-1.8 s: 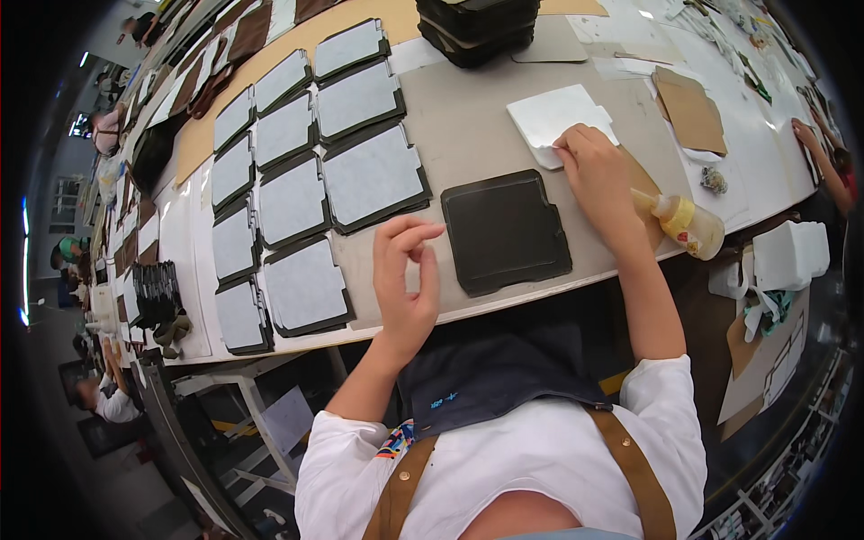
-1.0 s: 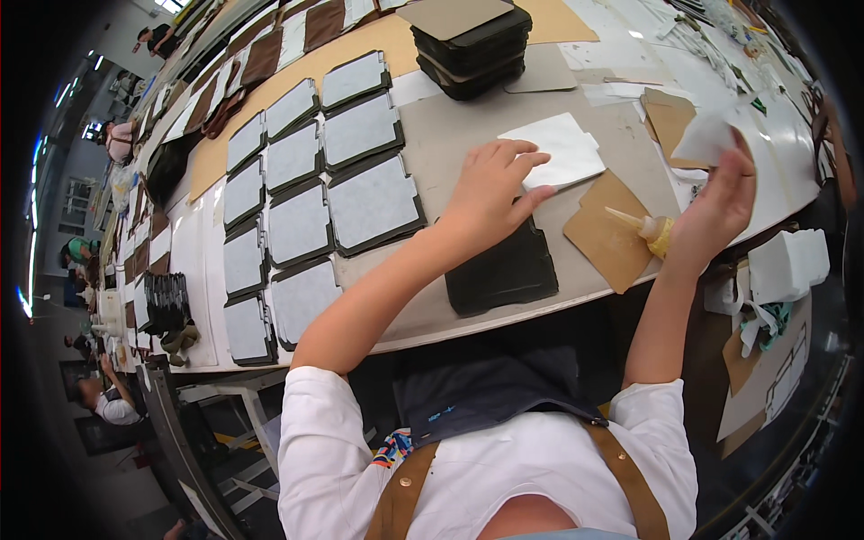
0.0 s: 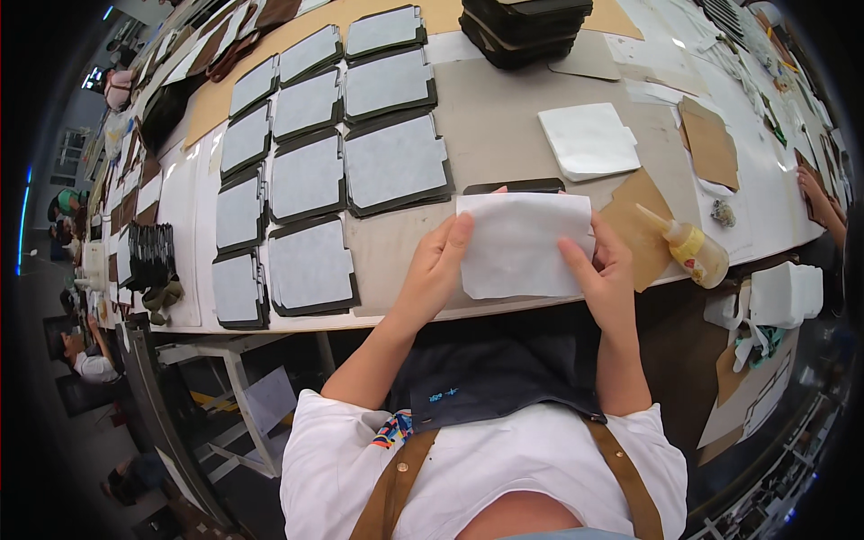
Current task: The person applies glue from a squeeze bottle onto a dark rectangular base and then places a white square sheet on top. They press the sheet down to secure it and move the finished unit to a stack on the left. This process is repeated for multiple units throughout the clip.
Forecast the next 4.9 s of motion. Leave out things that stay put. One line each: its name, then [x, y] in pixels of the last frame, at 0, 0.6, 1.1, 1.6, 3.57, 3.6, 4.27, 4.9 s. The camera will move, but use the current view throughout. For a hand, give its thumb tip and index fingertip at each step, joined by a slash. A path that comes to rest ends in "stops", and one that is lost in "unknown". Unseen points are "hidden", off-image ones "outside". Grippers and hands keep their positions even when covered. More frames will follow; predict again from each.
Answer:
white square sheet: [525, 244] [542, 234] [524, 232] stops
dark rectangular base: [516, 188] [516, 188] [516, 188] [516, 188] [516, 188] [516, 188] [519, 235] [519, 233]
left hand: [468, 214]/[497, 213] [489, 244]/[476, 200] [483, 256]/[486, 226] [483, 256]/[485, 223] [498, 331]/[508, 258] [501, 340]/[515, 267] [482, 310]/[473, 264] [456, 283]/[456, 264]
right hand: [562, 236]/[560, 207] [575, 237]/[575, 235] [558, 225]/[569, 224] [562, 226]/[570, 207] [527, 322]/[545, 243] [519, 333]/[532, 253] [550, 286]/[546, 276] [554, 281]/[552, 277]

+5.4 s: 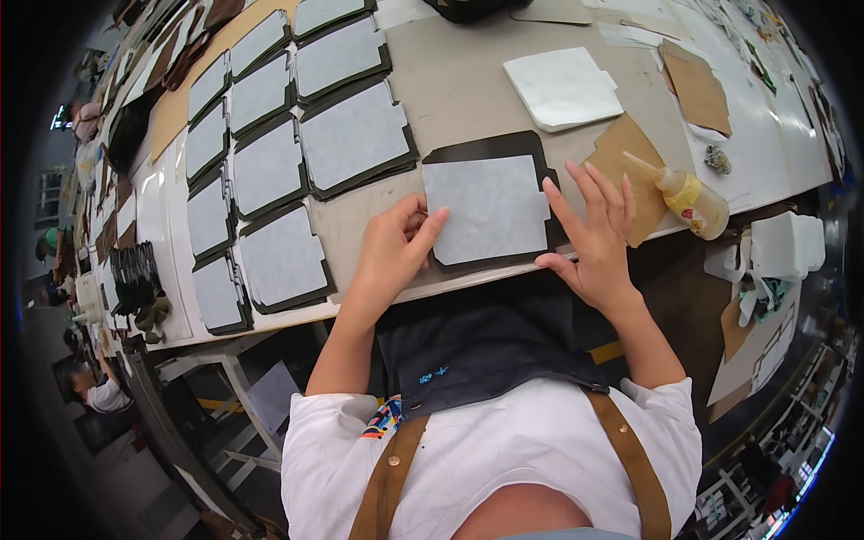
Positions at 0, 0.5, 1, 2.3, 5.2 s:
white square sheet: [486, 208] [481, 207] [384, 82] [158, 211] hidden
dark rectangular base: [487, 209] [483, 208] [384, 83] [160, 212] hidden
left hand: [445, 212]/[439, 222] [437, 210]/[435, 220] [329, 83]/[331, 86] [132, 230]/[138, 218] [303, 291]/[336, 276]
right hand: [531, 256]/[549, 186] [512, 237]/[534, 158] [540, 210]/[570, 153] [575, 196]/[580, 168] unknown

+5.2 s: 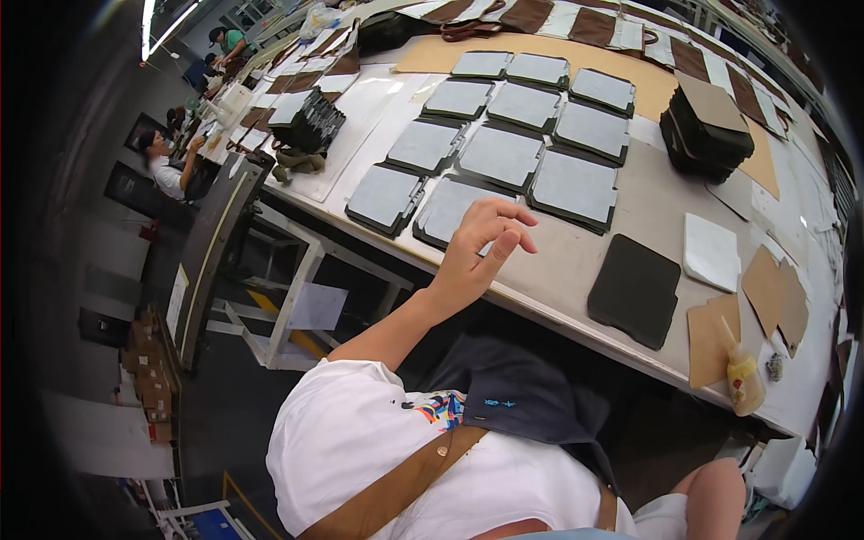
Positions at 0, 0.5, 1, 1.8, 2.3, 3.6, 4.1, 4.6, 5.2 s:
glue squeeze bottle with yellow label: [744, 379] [744, 379] [744, 379] [771, 393] [728, 338] [721, 323] [721, 324] [718, 322] [690, 303]
left hand: [520, 235]/[527, 251] [527, 237]/[532, 252] [533, 242]/[536, 255] [593, 317]/[613, 290] [595, 307]/[608, 282] [589, 290]/[603, 280] [589, 288]/[603, 280] [588, 283]/[595, 284] [589, 284]/[597, 283]

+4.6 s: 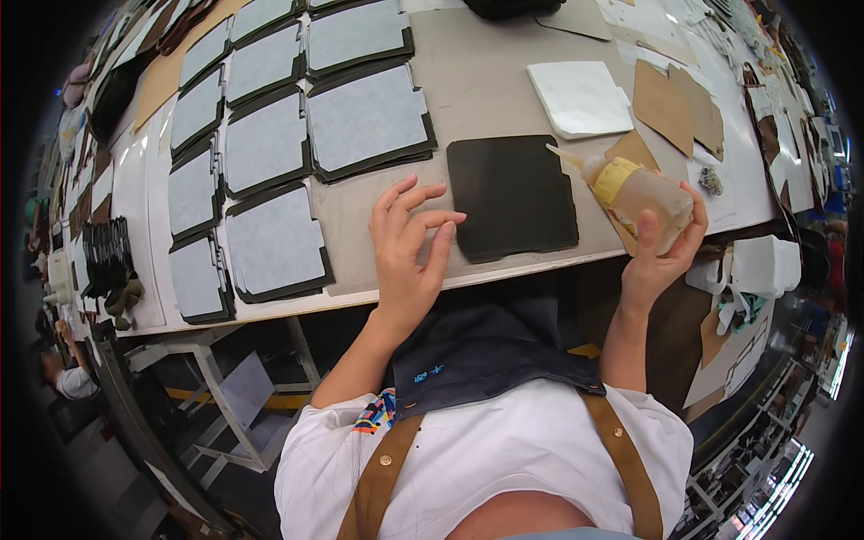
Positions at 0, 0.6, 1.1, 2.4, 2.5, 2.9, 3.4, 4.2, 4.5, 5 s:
glue squeeze bottle with yellow label: [639, 196] [593, 196] [544, 186] [556, 190] [565, 196] [671, 131] [651, 127] [660, 161] [663, 168] [664, 189]
left hand: [446, 225]/[455, 220] [447, 226]/[457, 219] [441, 226]/[452, 219] [422, 222]/[432, 211] [423, 222]/[432, 213] [420, 224]/[430, 215] [414, 223]/[426, 211] [412, 221]/[426, 210] unknown
right hand: [643, 208]/[685, 186] [589, 214]/[649, 176] [542, 211]/[603, 146] [584, 211]/[574, 121] [603, 210]/[585, 121] [713, 144]/[692, 113] [683, 136]/[681, 95] [688, 181]/[689, 117] [691, 191]/[694, 128] [694, 215]/[695, 142]

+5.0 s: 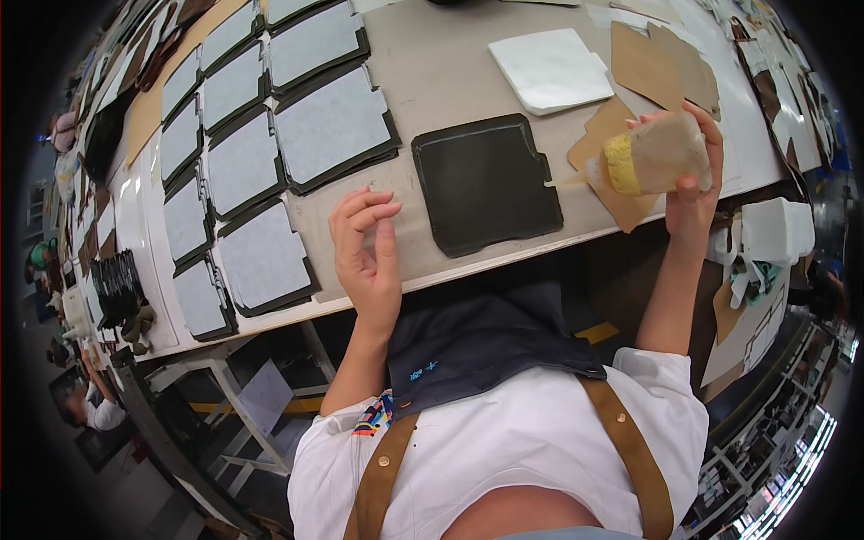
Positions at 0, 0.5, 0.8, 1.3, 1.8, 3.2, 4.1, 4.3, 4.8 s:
glue squeeze bottle with yellow label: [649, 157] [647, 167] [665, 200] [641, 272] [614, 285] [686, 192] stops
white square sheet: [549, 70] [549, 70] [549, 70] [549, 70] [549, 70] [549, 70] [594, 58] [714, 45] [539, 62]
left hand: [388, 220]/[397, 209] [387, 220]/[396, 209] [387, 221]/[396, 208] [387, 217]/[395, 206] [387, 218]/[395, 206] [387, 218]/[394, 207] [508, 106]/[520, 89] [509, 105]/[518, 89] [569, 94]/[551, 73]
right hand: [684, 183]/[681, 101] [683, 195]/[674, 106] [703, 227]/[692, 153] [651, 307]/[698, 261] [613, 331]/[676, 272] [584, 123]/[588, 94] [667, 52]/[655, 54] [751, 84]/[740, 77] [527, 154]/[538, 139]

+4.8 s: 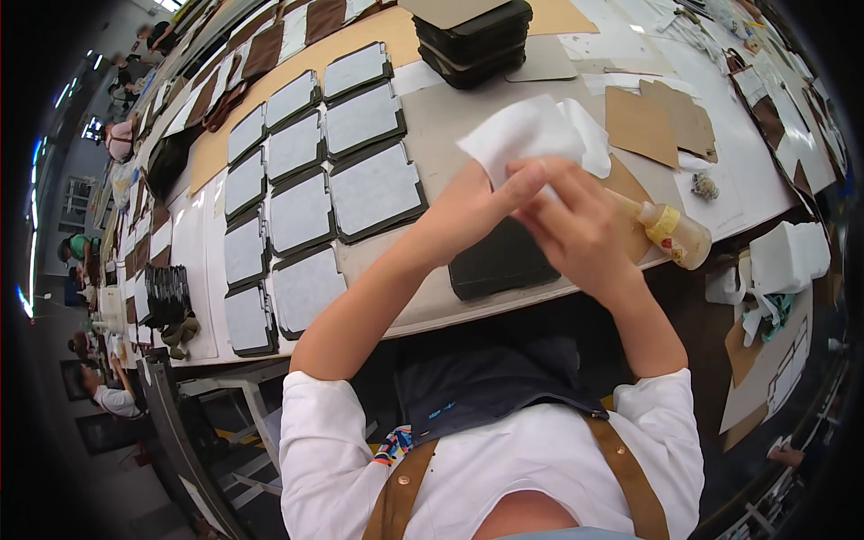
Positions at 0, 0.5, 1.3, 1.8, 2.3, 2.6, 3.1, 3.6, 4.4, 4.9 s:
white square sheet: [522, 139] [493, 223] [510, 255] [502, 240] [492, 237] stops
left hand: [541, 162]/[541, 146] [459, 202]/[485, 201] [467, 232]/[494, 211] [469, 264]/[458, 220] [469, 262]/[461, 230] [471, 263]/[462, 234] [469, 263]/[461, 233] [468, 264]/[459, 234] [471, 263]/[456, 217] [497, 316]/[492, 244]
right hand: [521, 213]/[527, 200] [555, 207]/[547, 184] [561, 231]/[554, 225] [542, 235]/[547, 232] [532, 227]/[541, 222] [531, 225]/[541, 220] [535, 227]/[532, 206] [534, 227]/[534, 207] [540, 227]/[537, 195] [519, 296]/[516, 230]

